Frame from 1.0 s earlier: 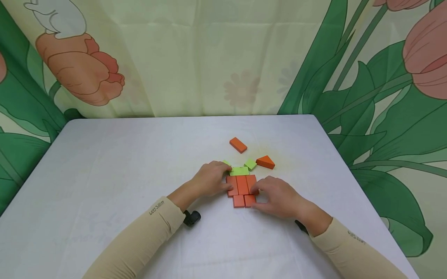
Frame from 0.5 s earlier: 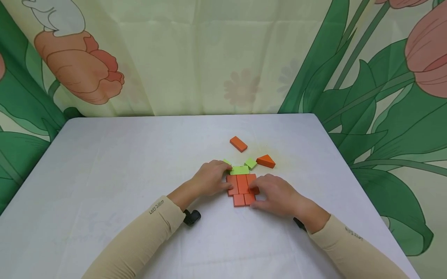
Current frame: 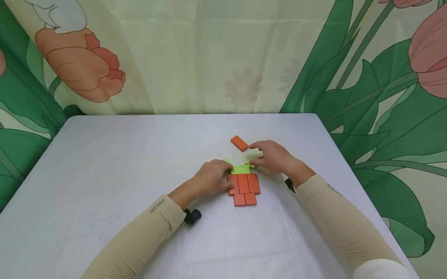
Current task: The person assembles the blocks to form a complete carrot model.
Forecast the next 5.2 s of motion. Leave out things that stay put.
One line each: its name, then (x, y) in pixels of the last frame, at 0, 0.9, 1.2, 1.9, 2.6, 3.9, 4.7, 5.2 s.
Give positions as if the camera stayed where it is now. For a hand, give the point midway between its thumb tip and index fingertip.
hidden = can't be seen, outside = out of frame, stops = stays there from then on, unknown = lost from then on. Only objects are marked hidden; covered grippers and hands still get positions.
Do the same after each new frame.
orange rectangular block: (240, 143) (238, 145) (239, 146) (253, 163) (249, 207) stops
orange triangular block: (266, 161) (266, 161) (266, 161) (266, 161) (266, 161) (266, 161) (268, 162) (272, 172)
right hand: (252, 157) (243, 145) (242, 146) (257, 164) (253, 208) (252, 208) (269, 163) (274, 171)

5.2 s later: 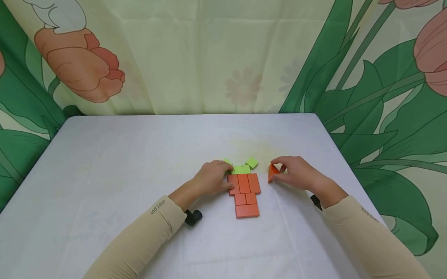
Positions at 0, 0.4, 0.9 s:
orange triangular block: (272, 172) (272, 177) (274, 202)
right hand: (275, 171) (277, 177) (278, 202)

